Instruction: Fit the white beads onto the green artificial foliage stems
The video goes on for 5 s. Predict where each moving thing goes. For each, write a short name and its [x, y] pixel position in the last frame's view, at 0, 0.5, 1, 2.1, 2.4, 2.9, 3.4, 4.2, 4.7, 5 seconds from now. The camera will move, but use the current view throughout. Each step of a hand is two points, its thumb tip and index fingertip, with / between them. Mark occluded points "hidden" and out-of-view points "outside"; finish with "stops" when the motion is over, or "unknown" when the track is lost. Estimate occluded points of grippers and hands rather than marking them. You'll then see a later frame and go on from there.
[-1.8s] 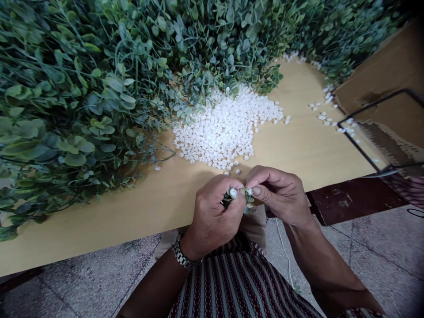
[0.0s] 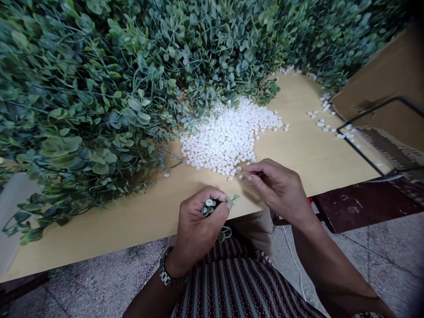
green foliage sprig: [217, 209] [219, 209] [227, 210] [226, 209] [227, 210] [229, 213] [234, 211] [233, 210] [250, 263] hidden
white bead: [240, 177] [251, 184] [252, 201] [250, 203] [250, 203] [250, 206] [257, 203] [250, 202] hidden hidden
left hand: [230, 203]/[230, 209] [232, 201]/[236, 204] [237, 204]/[249, 205] [237, 202]/[245, 210] [238, 203]/[245, 210] [236, 206]/[245, 214] [243, 205]/[252, 211] [244, 202]/[252, 208] [257, 246]/[261, 257] unknown
right hand: [249, 181]/[241, 175] [252, 184]/[252, 186] [252, 197]/[251, 201] [249, 199]/[248, 201] [251, 199]/[249, 203] [252, 203]/[249, 206] [255, 198]/[257, 203] [251, 200]/[253, 199] [273, 191]/[266, 188] [242, 187]/[237, 184]

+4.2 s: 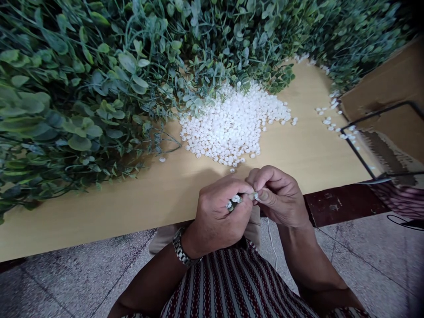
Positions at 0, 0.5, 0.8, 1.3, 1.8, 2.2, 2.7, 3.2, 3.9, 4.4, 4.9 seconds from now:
green foliage sprig: [236, 203] [250, 258] hidden hidden hidden hidden hidden hidden hidden hidden hidden
green foliage sprig: hidden hidden hidden hidden [153, 128] [218, 189] [234, 189] [232, 197] [236, 202] stops
left hand: [249, 196]/[258, 202] [258, 241]/[261, 252] unknown
right hand: [257, 193]/[259, 193] [283, 185]/[275, 182] [245, 179]/[240, 176] [232, 180]/[231, 180] [237, 180]/[236, 179] [247, 191]/[247, 194] [248, 198]/[249, 201] [255, 199]/[257, 201] [255, 199]/[255, 201] [256, 201]/[254, 201] [256, 204]/[255, 204]

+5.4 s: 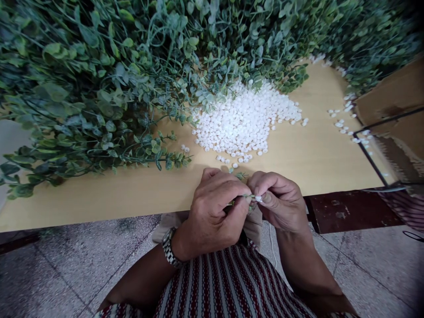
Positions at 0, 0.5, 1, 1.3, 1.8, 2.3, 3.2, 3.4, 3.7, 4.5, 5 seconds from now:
green foliage sprig: [242, 196] [243, 198] [242, 196] [242, 197] [244, 200] [244, 199] [229, 189] [237, 189] [230, 194] [216, 189] [225, 196]
white bead: [258, 199] [257, 203] [255, 200] [255, 201] [257, 206] [252, 206] [234, 190] [235, 203] [223, 194] [212, 184] [222, 189]
left hand: [247, 197]/[253, 204] [244, 198]/[252, 212] [244, 197]/[252, 206] [247, 199]/[253, 209] [250, 202]/[256, 215] [248, 201]/[255, 211] [235, 202]/[244, 189] [235, 202]/[244, 201] [229, 198]/[238, 196] [219, 187]/[225, 186] [228, 195]/[237, 189]
right hand: [260, 197]/[258, 196] [258, 203]/[258, 202] [256, 199]/[257, 198] [256, 201]/[256, 200] [254, 209]/[258, 204] [250, 204]/[254, 202] [246, 196]/[242, 196] [245, 203]/[246, 202] [242, 196]/[240, 190] [249, 178]/[243, 177] [246, 189]/[247, 189]

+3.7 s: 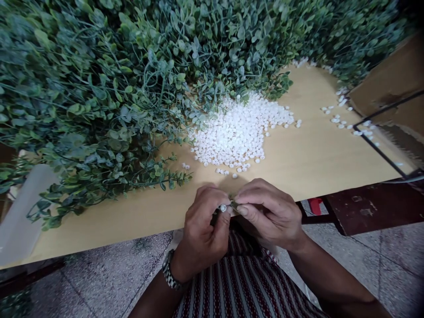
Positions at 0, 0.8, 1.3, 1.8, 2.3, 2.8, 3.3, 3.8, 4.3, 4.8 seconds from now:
green foliage sprig: [230, 207] [216, 203] [225, 210] [227, 210] [218, 207] [219, 207] [229, 209] [234, 210] [234, 208] [230, 207]
white bead: [223, 208] [212, 199] [221, 203] [224, 204] [216, 202] [218, 203] [228, 206] [233, 207] [233, 204] [230, 203]
white bead: hidden hidden [242, 203] [245, 208] [247, 208] [249, 208] [252, 207] stops
left hand: [230, 211]/[237, 208] [219, 201]/[224, 199] [229, 208]/[235, 202] [233, 207]/[241, 208] [225, 206]/[232, 203] [227, 205]/[233, 203] [236, 208]/[243, 205] [239, 208]/[248, 209] [241, 208]/[248, 206] [240, 205]/[247, 206]
right hand: [242, 207]/[238, 203] [247, 188]/[241, 189] [244, 200]/[245, 201] [246, 207]/[250, 207] [249, 192]/[239, 193] [255, 189]/[251, 195] [250, 206]/[253, 207] [250, 207]/[254, 207] stops

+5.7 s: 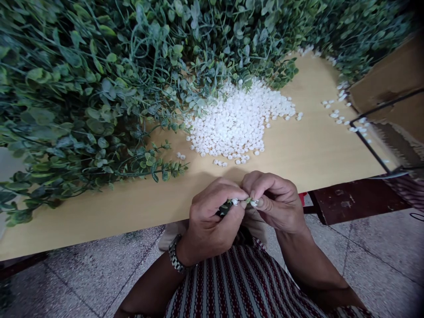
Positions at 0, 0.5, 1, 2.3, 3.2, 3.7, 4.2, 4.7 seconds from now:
green foliage sprig: [233, 205] [230, 207] [232, 209] [233, 211] [226, 199] [229, 210] [203, 202] [201, 199]
white bead: [235, 201] [233, 202] [237, 205] [239, 208] [219, 193] hidden hidden hidden
white bead: [254, 203] [252, 206] [256, 208] [256, 211] [240, 194] hidden hidden hidden
left hand: [243, 204]/[254, 204] [243, 205]/[251, 209] [241, 207]/[253, 214] [241, 210]/[252, 218] [235, 198]/[241, 200] [246, 217]/[245, 199] [212, 195]/[211, 196] [217, 194]/[218, 194]
right hand: [253, 203]/[255, 201] [252, 204]/[254, 203] [256, 208]/[256, 206] [256, 212]/[255, 210] [259, 198]/[257, 187] [247, 204]/[242, 206] [235, 172]/[226, 169] [239, 180]/[232, 184]

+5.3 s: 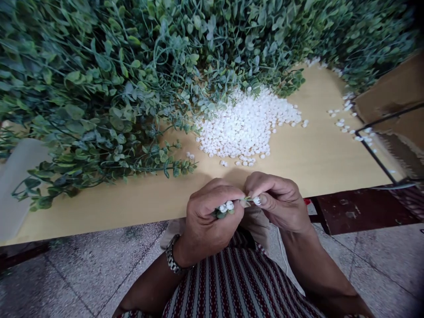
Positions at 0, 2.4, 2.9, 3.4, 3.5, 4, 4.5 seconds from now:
green foliage sprig: [168, 165] [168, 165] [166, 169] [184, 189] [186, 194] [177, 230] [172, 245]
green foliage sprig: hidden hidden hidden [162, 174] [163, 174] [133, 191] [164, 149]
left hand: [242, 201]/[253, 206] [242, 210]/[240, 208] [133, 183]/[150, 176] [144, 195]/[157, 189] [138, 200]/[152, 194] [127, 218]/[139, 214] [117, 228]/[130, 228]
right hand: [256, 200]/[252, 200] [219, 177]/[210, 172] [203, 171]/[202, 176] [178, 156]/[166, 155] [171, 152]/[168, 160] [126, 181]/[141, 181] [168, 121]/[170, 134]

